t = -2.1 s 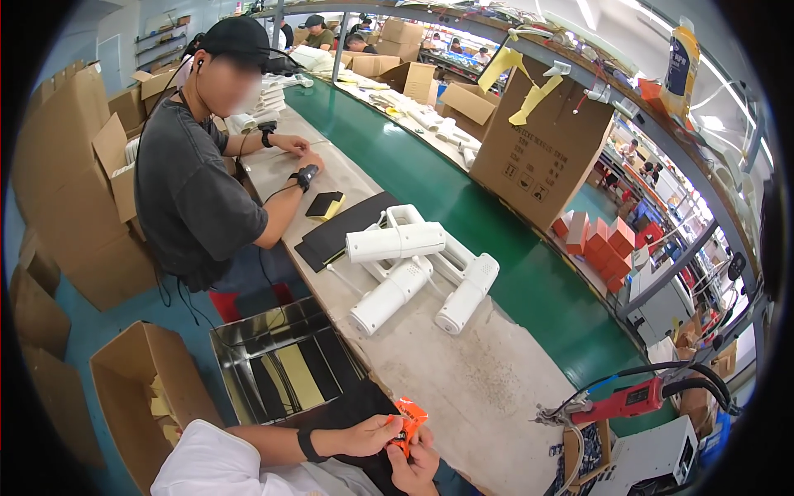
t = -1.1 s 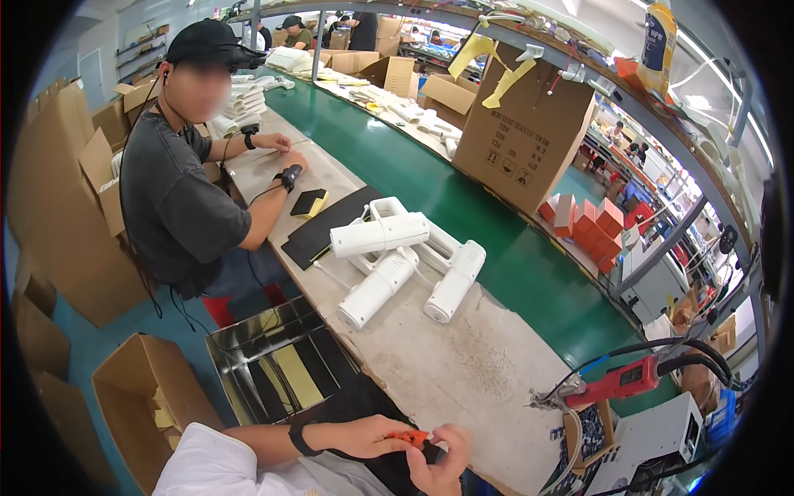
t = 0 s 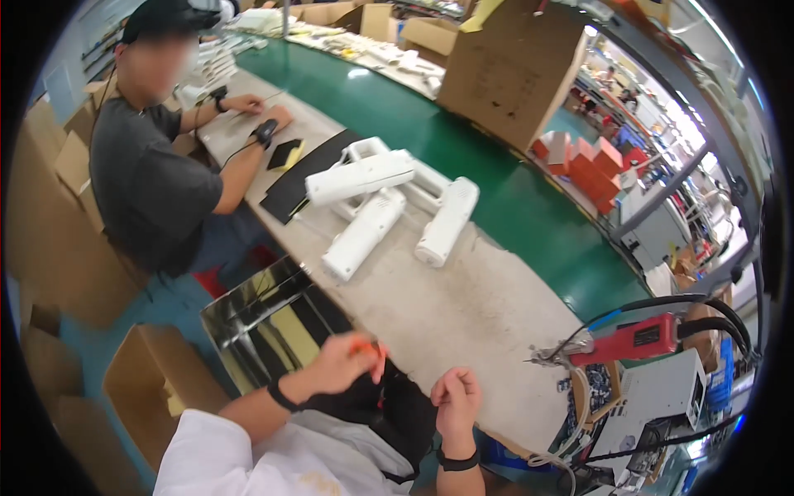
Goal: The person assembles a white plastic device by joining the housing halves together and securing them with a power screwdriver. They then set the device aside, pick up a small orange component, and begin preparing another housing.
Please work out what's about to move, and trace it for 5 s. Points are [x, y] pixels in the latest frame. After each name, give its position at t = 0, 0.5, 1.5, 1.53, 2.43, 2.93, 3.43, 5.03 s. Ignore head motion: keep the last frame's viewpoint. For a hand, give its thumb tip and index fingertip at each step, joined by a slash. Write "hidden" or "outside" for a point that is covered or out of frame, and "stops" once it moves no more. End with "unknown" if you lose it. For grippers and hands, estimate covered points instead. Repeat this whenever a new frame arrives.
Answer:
small orange packet: [365, 348] [276, 266] hidden hidden hidden [383, 436] hidden hidden
white plastic spray gun housing: [361, 175] [361, 175] [361, 175] [361, 175] [361, 175] [361, 175] [361, 175] [412, 188]
left hand: [371, 350]/[385, 354] [257, 260]/[278, 255] outside outside outside [374, 436]/[388, 429] [156, 421]/[152, 422] [369, 233]/[363, 186]
right hand: [446, 373]/[442, 378] [323, 369]/[319, 350] [429, 372]/[438, 367] [429, 372]/[437, 367] [426, 372]/[433, 368] [437, 372]/[441, 367] [436, 370]/[441, 366] [428, 368]/[435, 366]

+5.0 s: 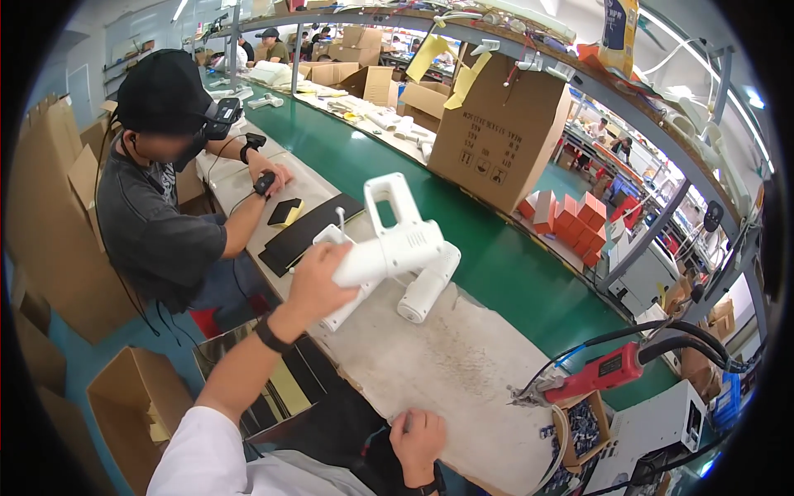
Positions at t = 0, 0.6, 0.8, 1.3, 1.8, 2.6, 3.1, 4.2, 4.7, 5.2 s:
white plastic spray gun housing: [391, 249] [415, 384] [418, 393] [447, 394] [422, 380] [419, 377] [419, 377] [423, 374] stops
red power screwdriver: [597, 374] [597, 374] [597, 374] [597, 374] [597, 374] [599, 381] [594, 373] [605, 411] [609, 429] [615, 443]
left hand: [351, 288]/[347, 246] [368, 405]/[374, 376] [370, 413]/[378, 386] [407, 461]/[454, 425] [456, 415]/[462, 380] [463, 413]/[466, 389] [462, 413]/[465, 388] [471, 410]/[474, 406] [474, 416]/[472, 411] [477, 419]/[478, 414]
right hand: [405, 415]/[413, 413] [415, 424]/[422, 429] [413, 428]/[421, 430] [508, 495]/[543, 491] [565, 416]/[615, 400] [580, 356]/[586, 354] [577, 349]/[577, 350] [599, 382]/[594, 381] [609, 402]/[604, 394] [614, 414]/[607, 406]

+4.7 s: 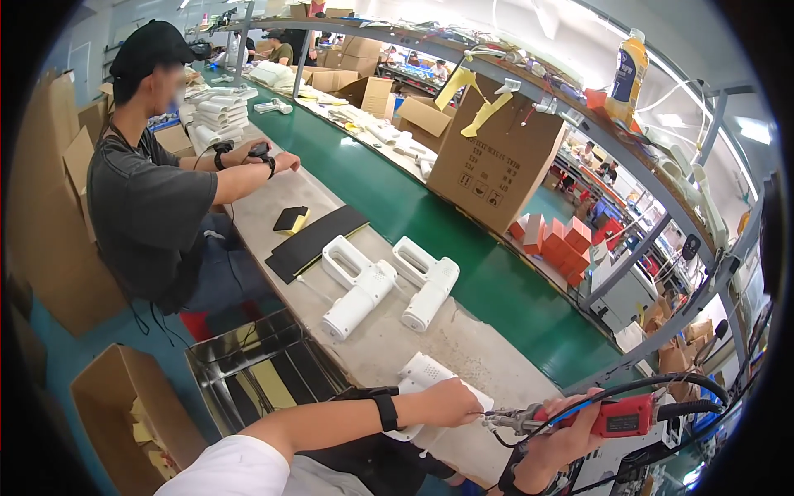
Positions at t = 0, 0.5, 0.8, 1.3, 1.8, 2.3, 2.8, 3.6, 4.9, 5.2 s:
white plastic spray gun housing: [428, 377] [430, 378] [433, 382] [433, 384] [429, 394] [425, 389] [436, 402] stops
red power screwdriver: [602, 418] [608, 427] [616, 436] [616, 442] [594, 385] [572, 367] [612, 406] [596, 402] [590, 407] [590, 408]
left hand: [475, 418]/[472, 414] [477, 420]/[478, 416] [479, 428]/[478, 427] [470, 438]/[472, 427] [461, 416]/[460, 387] [458, 416]/[447, 392] [463, 417]/[451, 395] stops
right hand: [600, 396]/[594, 391] [605, 404]/[598, 400] [613, 414]/[603, 411] [609, 420]/[607, 410] [580, 366]/[582, 366] [558, 352]/[560, 353] [605, 383]/[601, 381] [591, 384]/[587, 377] [585, 389]/[582, 384] [584, 390]/[580, 385]

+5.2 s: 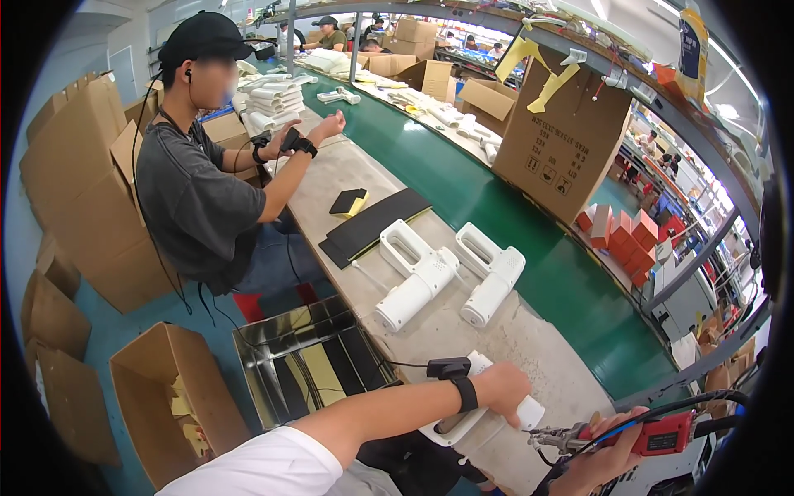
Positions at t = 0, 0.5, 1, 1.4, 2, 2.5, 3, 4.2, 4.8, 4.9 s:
white plastic spray gun housing: [484, 402] [482, 402] [477, 399] [478, 400] [489, 395] [503, 412] [497, 415] [514, 409] [525, 406] [525, 406]
red power screwdriver: [644, 435] [642, 434] [648, 436] [639, 428] [669, 442] [640, 403] [612, 369] [644, 424] [650, 453] [651, 455]
left hand: [511, 424]/[508, 397] [510, 424]/[507, 397] [510, 423]/[507, 396] [509, 423]/[505, 395] [475, 410]/[490, 367] [485, 431]/[501, 386] [487, 432]/[500, 387] [515, 425]/[532, 408] [511, 425]/[514, 420] [512, 425]/[516, 420]

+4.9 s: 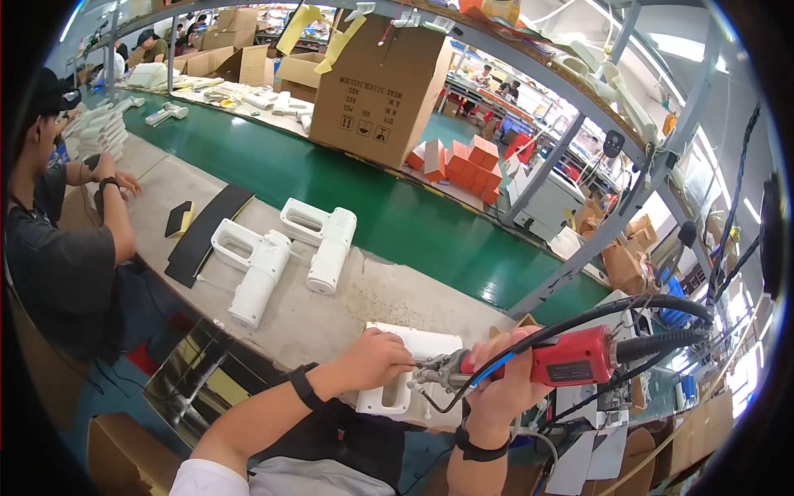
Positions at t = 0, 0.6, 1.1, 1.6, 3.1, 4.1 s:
white plastic spray gun housing: [409, 350] [408, 349] [402, 350] [397, 350] [397, 335] [378, 313]
red power screwdriver: [555, 358] [562, 359] [542, 334] [521, 324] [589, 365] [554, 348]
left hand: [407, 372]/[408, 366] [410, 381]/[418, 358] [387, 371]/[370, 318] [385, 372]/[368, 318] [366, 376]/[340, 317] [357, 355]/[327, 301]
right hand: [516, 337]/[522, 334] [532, 338]/[529, 334] [516, 315]/[514, 314] [496, 306]/[496, 305] [554, 348]/[552, 345] [570, 362]/[539, 324]

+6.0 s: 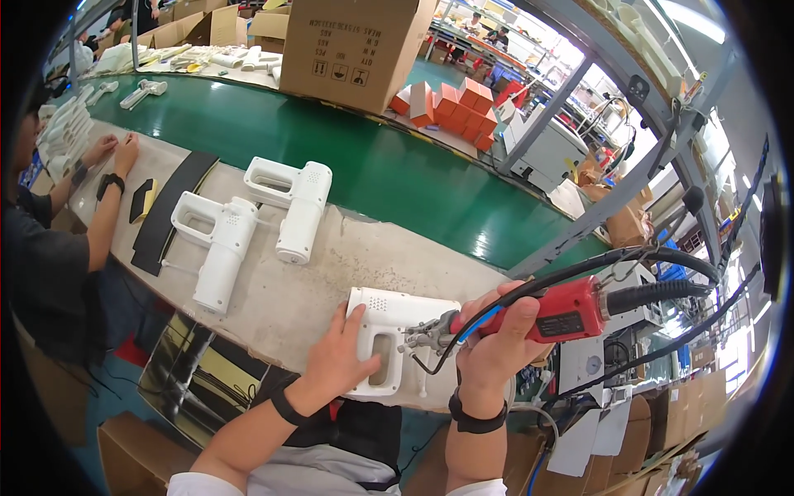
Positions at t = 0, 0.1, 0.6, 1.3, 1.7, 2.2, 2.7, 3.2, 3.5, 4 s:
white plastic spray gun housing: [391, 317] [393, 318] [397, 320] [384, 305] [342, 315] [324, 364] [315, 366] [317, 367] [341, 333] [377, 298]
red power screwdriver: [546, 312] [551, 319] [578, 369] [576, 310] [548, 250] stops
left hand: [376, 360]/[358, 307] [378, 357]/[368, 310] [389, 365]/[395, 353] [366, 386]/[360, 366] [319, 378]/[317, 331] [332, 406]/[303, 342] [288, 379]/[288, 338] [272, 381]/[288, 347] [323, 368]/[321, 349] [357, 351]/[361, 335]
right hand: [531, 301]/[511, 290] [534, 308]/[511, 296] [567, 375]/[527, 335] [618, 327]/[576, 283] [453, 436]/[475, 396] [342, 355]/[322, 335] [349, 358]/[320, 335] [347, 357]/[326, 350] [348, 365]/[349, 346] [366, 377]/[378, 378]

